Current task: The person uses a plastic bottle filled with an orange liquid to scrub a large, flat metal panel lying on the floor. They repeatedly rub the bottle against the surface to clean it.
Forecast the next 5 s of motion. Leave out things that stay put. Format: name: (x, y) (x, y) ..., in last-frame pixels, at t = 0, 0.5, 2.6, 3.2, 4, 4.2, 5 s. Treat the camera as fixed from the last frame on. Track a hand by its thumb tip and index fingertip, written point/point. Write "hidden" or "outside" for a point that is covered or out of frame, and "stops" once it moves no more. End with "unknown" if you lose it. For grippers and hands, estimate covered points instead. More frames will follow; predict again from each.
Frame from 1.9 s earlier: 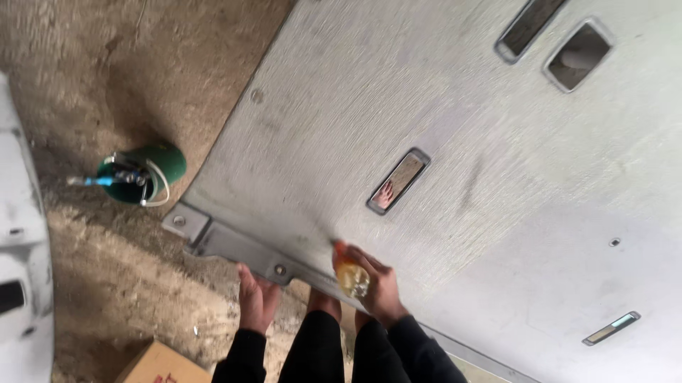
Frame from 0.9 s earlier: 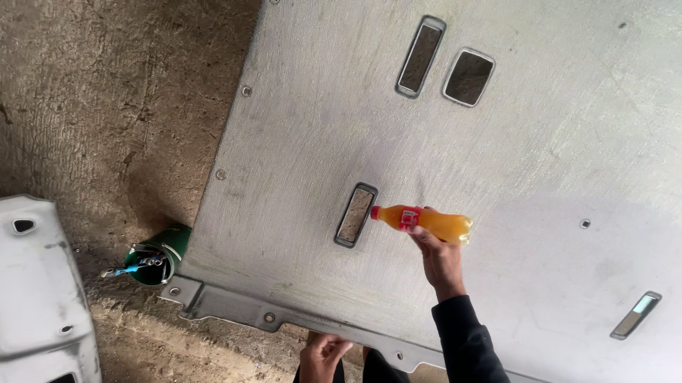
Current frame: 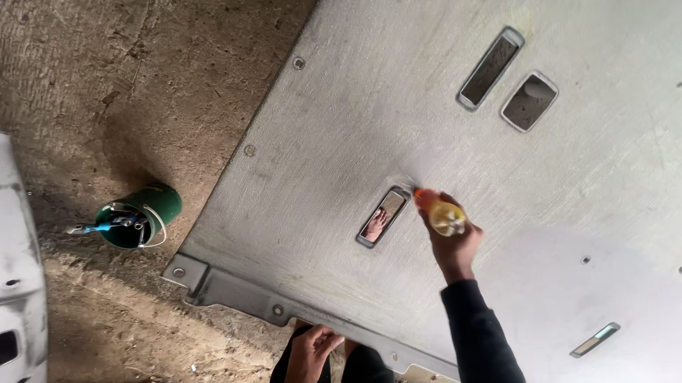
plastic bottle of orange liquid with red cap: (440, 213) (414, 208) (385, 208) (412, 80) (519, 336) outside (486, 373)
left hand: (337, 335)/(335, 340) (341, 334)/(339, 342) (338, 328)/(334, 340) (338, 334)/(335, 338) (354, 349)/(336, 361) outside (358, 358)/(358, 367)
right hand: (407, 203)/(426, 184) (406, 214)/(421, 195) (385, 192)/(393, 174) (388, 100)/(403, 92) (539, 354)/(520, 321) outside/(548, 379) (488, 374)/(482, 363)

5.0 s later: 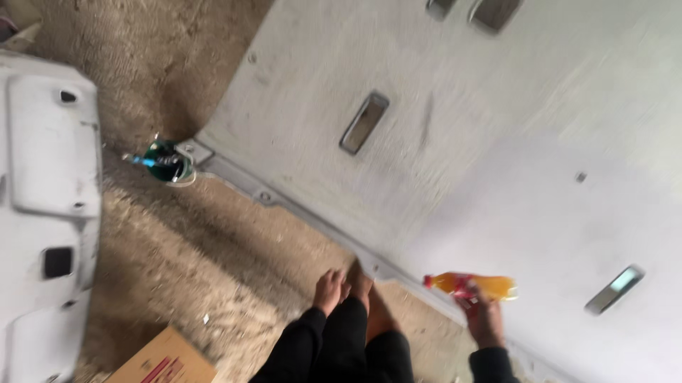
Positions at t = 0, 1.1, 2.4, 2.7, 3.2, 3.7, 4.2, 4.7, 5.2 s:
plastic bottle of orange liquid with red cap: (471, 286) (410, 241) (246, 130) (209, 114) (248, 131) (280, 149) (400, 229) (434, 245) (435, 250)
left hand: (343, 268)/(343, 280) (253, 212)/(265, 202) (250, 203)/(276, 197) (244, 201)/(270, 191) (250, 206)/(277, 199) (253, 204)/(271, 199) (253, 203)/(269, 201) (307, 234)/(318, 230) (315, 238)/(325, 229)
right hand: (472, 284)/(469, 280) (403, 246)/(408, 236) (236, 128)/(241, 124) (194, 110)/(202, 102) (245, 140)/(250, 134) (296, 134)/(279, 150) (391, 226)/(394, 223) (422, 254)/(424, 253) (427, 251)/(430, 249)

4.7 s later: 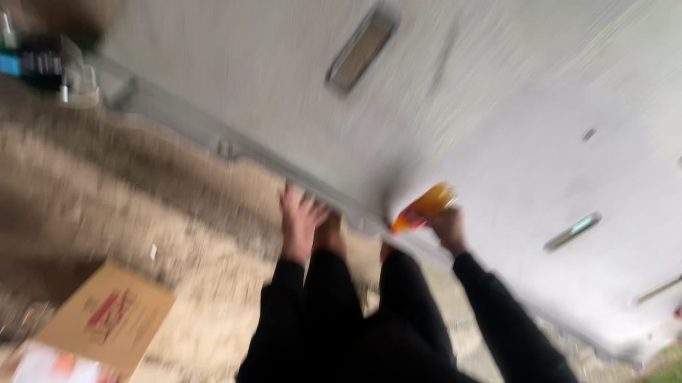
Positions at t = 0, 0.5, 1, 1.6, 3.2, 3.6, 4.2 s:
plastic bottle of orange liquid with red cap: (424, 209) (426, 215) (412, 211) (543, 227) (441, 217) (464, 196) (462, 173)
left hand: (280, 201)/(289, 186) (291, 207)/(298, 186) (313, 214)/(319, 195) (344, 235)/(353, 226) (380, 224)/(393, 225) (389, 229)/(395, 230) (387, 228)/(391, 228)
right hand: (411, 218)/(412, 215) (418, 216)/(419, 212) (400, 217)/(407, 201) (527, 229)/(551, 208) (476, 196)/(451, 172) (467, 198)/(462, 176) (448, 190)/(452, 172)

